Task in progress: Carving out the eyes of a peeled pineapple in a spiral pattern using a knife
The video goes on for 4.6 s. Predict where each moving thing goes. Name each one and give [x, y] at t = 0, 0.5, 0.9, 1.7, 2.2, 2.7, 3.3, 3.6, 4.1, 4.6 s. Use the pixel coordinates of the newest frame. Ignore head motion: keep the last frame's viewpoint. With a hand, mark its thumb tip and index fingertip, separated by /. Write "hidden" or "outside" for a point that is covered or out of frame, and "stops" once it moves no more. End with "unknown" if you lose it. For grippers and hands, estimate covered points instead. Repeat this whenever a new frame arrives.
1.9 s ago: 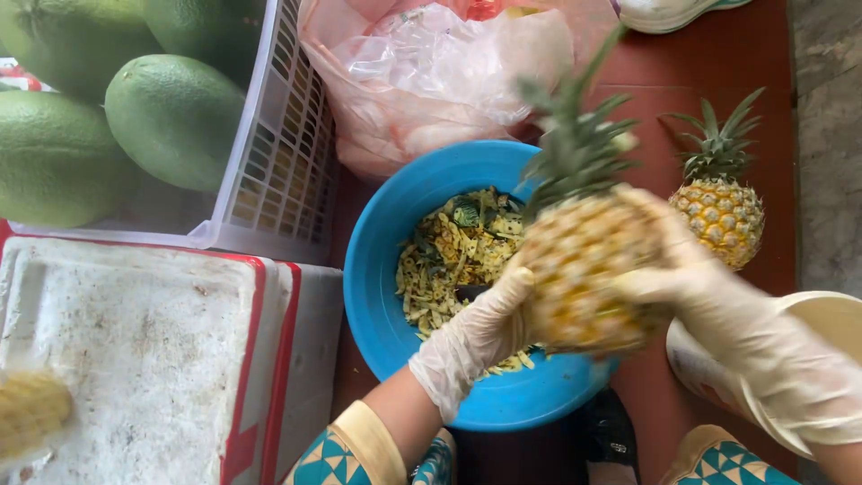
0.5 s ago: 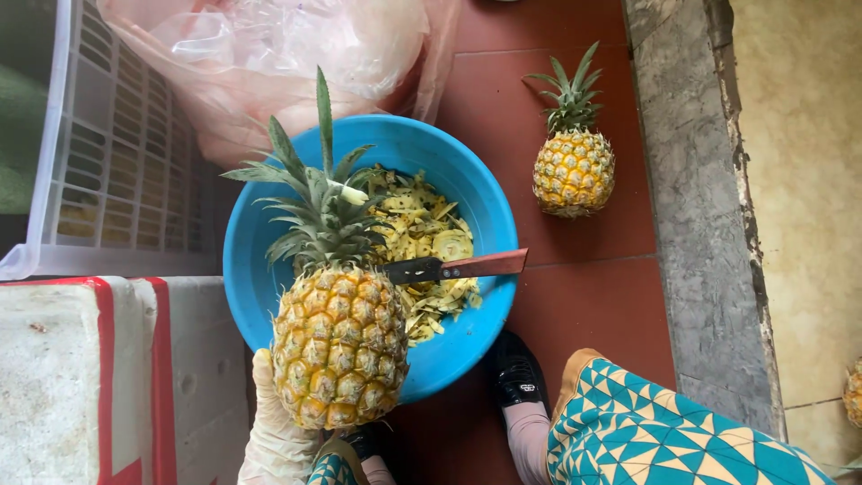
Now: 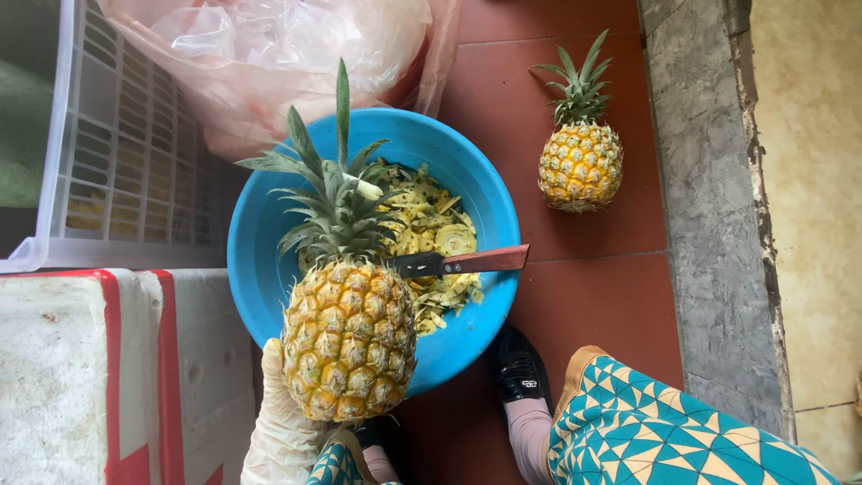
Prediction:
pineapple: [349, 338] [339, 340] [337, 366] [355, 352] [367, 340] [376, 324] [374, 329] [377, 323] [384, 321] [378, 332]
knife with wooden handle: [440, 264] [440, 264] [441, 262] [665, 282] [657, 229] [582, 192] [474, 258] [465, 255] [429, 255] [394, 226]
left hand: [275, 378]/[309, 347] [263, 384]/[293, 350] [250, 414]/[278, 376] [343, 403]/[359, 369] [355, 355]/[370, 322] [352, 327]/[365, 291] [352, 317]/[351, 282] [357, 307]/[356, 283] [366, 305]/[366, 289] [371, 319]/[352, 289]

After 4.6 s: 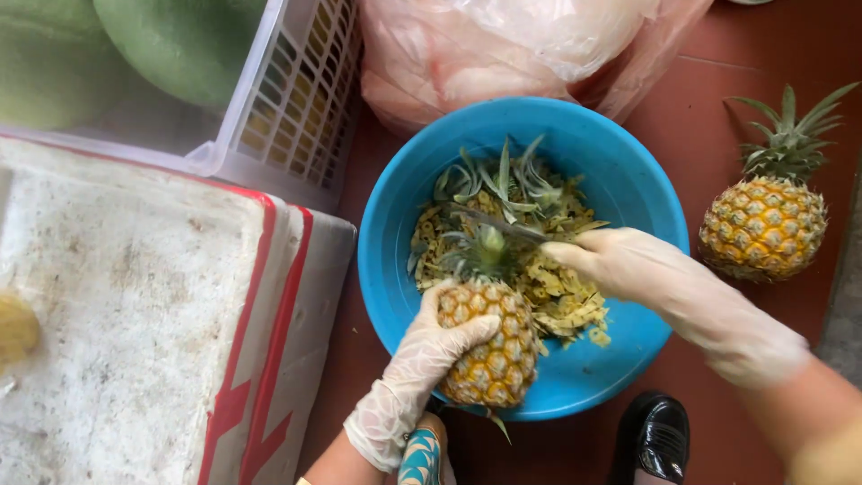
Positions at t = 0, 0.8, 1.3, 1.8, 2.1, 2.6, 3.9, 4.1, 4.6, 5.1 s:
pineapple: [485, 341] [493, 337] [528, 334] [479, 337] [480, 340] [488, 353] [537, 343] [496, 337] [469, 342] [493, 361]
knife with wooden handle: [531, 236] [495, 230] [584, 265] [596, 297] [589, 294] [537, 258] [605, 265] [582, 273] [581, 296] [521, 231]
left hand: [491, 328]/[460, 285] [520, 345]/[461, 272] [476, 338]/[448, 255] [442, 317]/[466, 293] [449, 323]/[467, 287] [480, 340]/[471, 282] [438, 330]/[442, 240] [405, 309]/[456, 254] [442, 322]/[461, 276] [489, 350]/[477, 287]
right hand: [556, 258]/[589, 282] [523, 247]/[564, 277] [580, 301]/[549, 305] [617, 326]/[618, 323] [595, 319]/[625, 322] [549, 271]/[575, 297] [587, 335]/[563, 315] [580, 331]/[563, 314] [591, 323]/[620, 310] [548, 260]/[573, 284]

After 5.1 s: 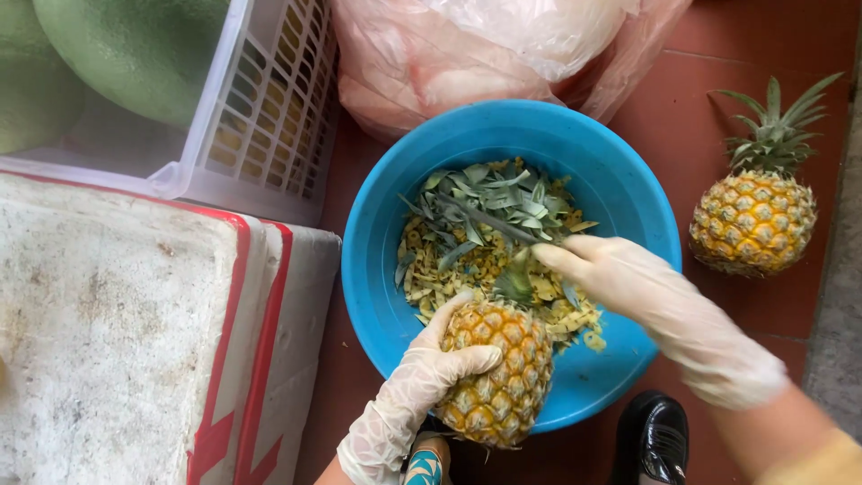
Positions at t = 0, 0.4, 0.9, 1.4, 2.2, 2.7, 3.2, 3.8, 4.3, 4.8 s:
pineapple: [492, 370] [476, 352] [458, 324] [462, 330] [490, 348] [482, 340] [494, 331] [474, 319] [473, 314] [491, 302]
knife with wooden handle: [519, 234] [571, 306] [514, 270] [494, 253] [553, 269] [603, 316] [541, 272] [650, 291] [690, 326] [771, 237]
left hand: [487, 360]/[473, 293] [491, 351]/[439, 282] [483, 313]/[424, 264] [489, 313]/[434, 266] [504, 365]/[469, 276] [502, 358]/[455, 273] [512, 371]/[468, 268] [490, 360]/[439, 264] [487, 346]/[434, 261] [511, 346]/[447, 251]
right hand: [548, 264]/[573, 288] [570, 325]/[620, 330] [501, 279]/[549, 289] [479, 259]/[525, 274] [575, 289]/[605, 318] [612, 334]/[648, 350] [567, 294]/[593, 308] [684, 289]/[671, 354] [729, 321]/[709, 384] [749, 290]/[718, 296]

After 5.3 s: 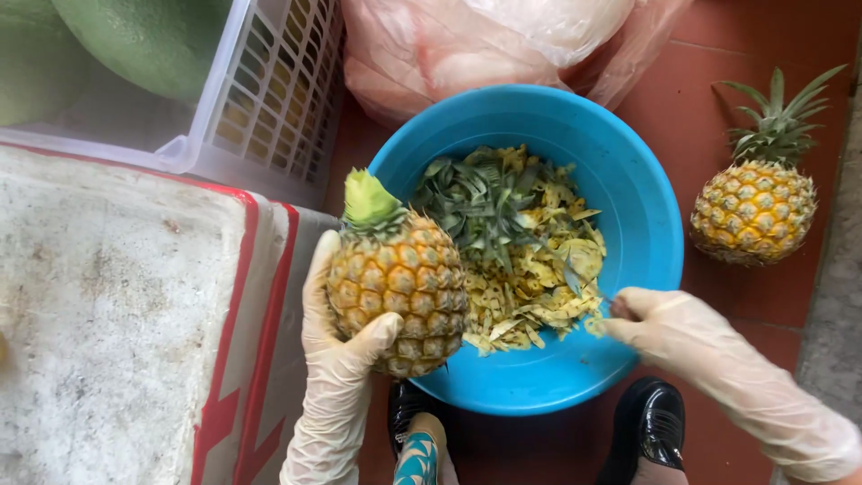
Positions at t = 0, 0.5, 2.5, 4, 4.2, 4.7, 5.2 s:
pineapple: [397, 291] [403, 291] [469, 263] [467, 259] [461, 260] [463, 268] [463, 272]
knife with wooden handle: [606, 302] [613, 323] [538, 333] [520, 287] [496, 252] [506, 269] [508, 260]
left hand: [403, 328]/[341, 242] [408, 323]/[342, 237] [456, 300]/[439, 256] [480, 306]/[409, 260] [478, 309]/[406, 262] [473, 315]/[406, 262] [473, 320]/[410, 262]
right hand: [609, 317]/[621, 328] [610, 339]/[620, 337] [536, 357]/[566, 349] [509, 298]/[552, 315] [491, 263]/[524, 286] [500, 281]/[538, 302] [503, 272]/[535, 294]

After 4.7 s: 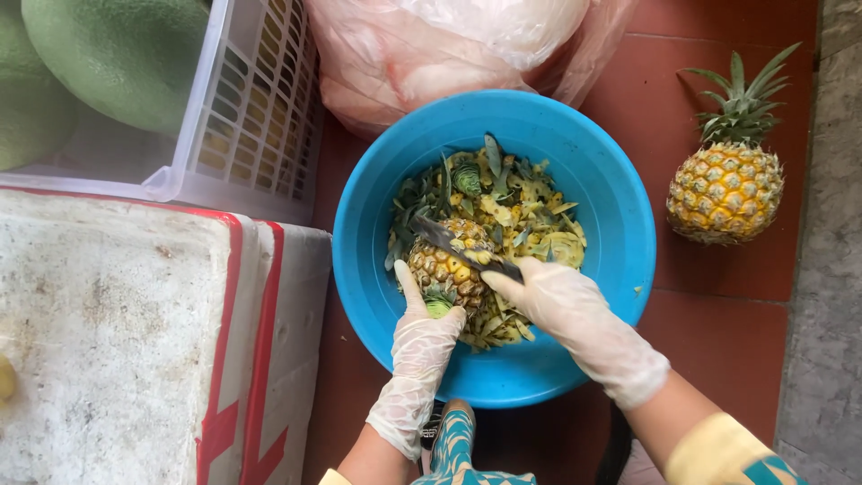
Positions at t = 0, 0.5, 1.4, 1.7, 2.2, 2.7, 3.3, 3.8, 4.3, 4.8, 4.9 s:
knife with wooden handle: [492, 263] [493, 254] [485, 240] [513, 291] [534, 304] [487, 262] [505, 271] [508, 268] [524, 282] [480, 238] [478, 229]
left hand: [462, 310]/[395, 264] [462, 315]/[399, 264] [455, 321]/[391, 278] [461, 297]/[400, 267] [467, 299]/[395, 257] [467, 295]/[396, 260] [461, 301]/[399, 259] [459, 312]/[402, 263] [456, 311]/[402, 265] [447, 329]/[393, 265] [447, 329]/[394, 265]
right hand: [485, 275]/[525, 293] [488, 266]/[523, 285] [499, 252]/[527, 298] [532, 314]/[557, 318] [535, 329]/[571, 320] [478, 274]/[520, 285] [502, 283]/[541, 300] [521, 268]/[545, 313] [543, 287]/[571, 314] [497, 251]/[525, 279] [491, 241]/[520, 280]

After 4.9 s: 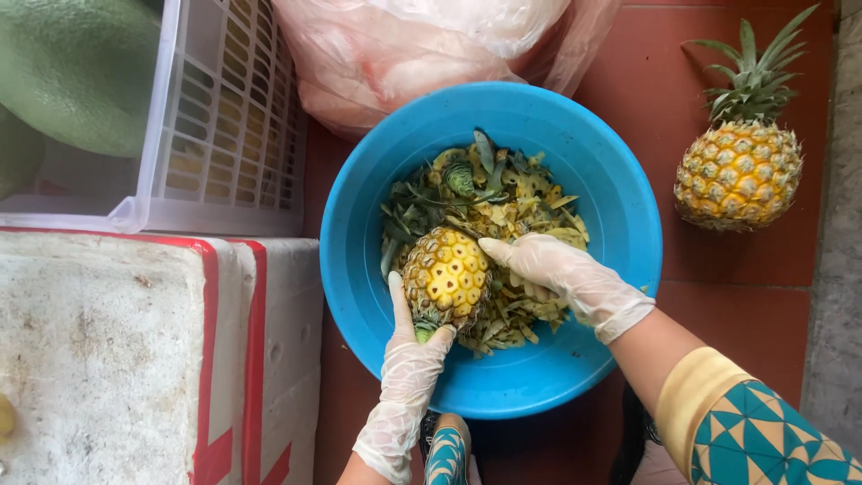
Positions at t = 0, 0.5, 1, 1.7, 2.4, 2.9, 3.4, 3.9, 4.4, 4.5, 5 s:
pineapple: [444, 276] [439, 287] [420, 280] [451, 252] [456, 257] [450, 260] [445, 270] stops
knife with wooden handle: [474, 232] [565, 239] [577, 260] [525, 302] [519, 284] [513, 279] [499, 262] [476, 237] [511, 299] [508, 294] [496, 264]
left hand: [446, 338]/[388, 273] [428, 329]/[393, 291] [416, 337]/[355, 282] [456, 282]/[395, 237] [456, 299]/[401, 245] [452, 311]/[399, 253] [444, 328]/[395, 266] [445, 324]/[394, 261] [449, 307]/[393, 256] stops
right hand: [488, 243]/[520, 282] [567, 241]/[584, 303] [587, 268]/[603, 321] [526, 332]/[562, 315] [509, 303]/[551, 310] [512, 295]/[542, 302] [498, 276]/[533, 295] [484, 240]/[514, 286] [516, 327]/[555, 331] [512, 320]/[552, 326] [494, 275]/[528, 294]

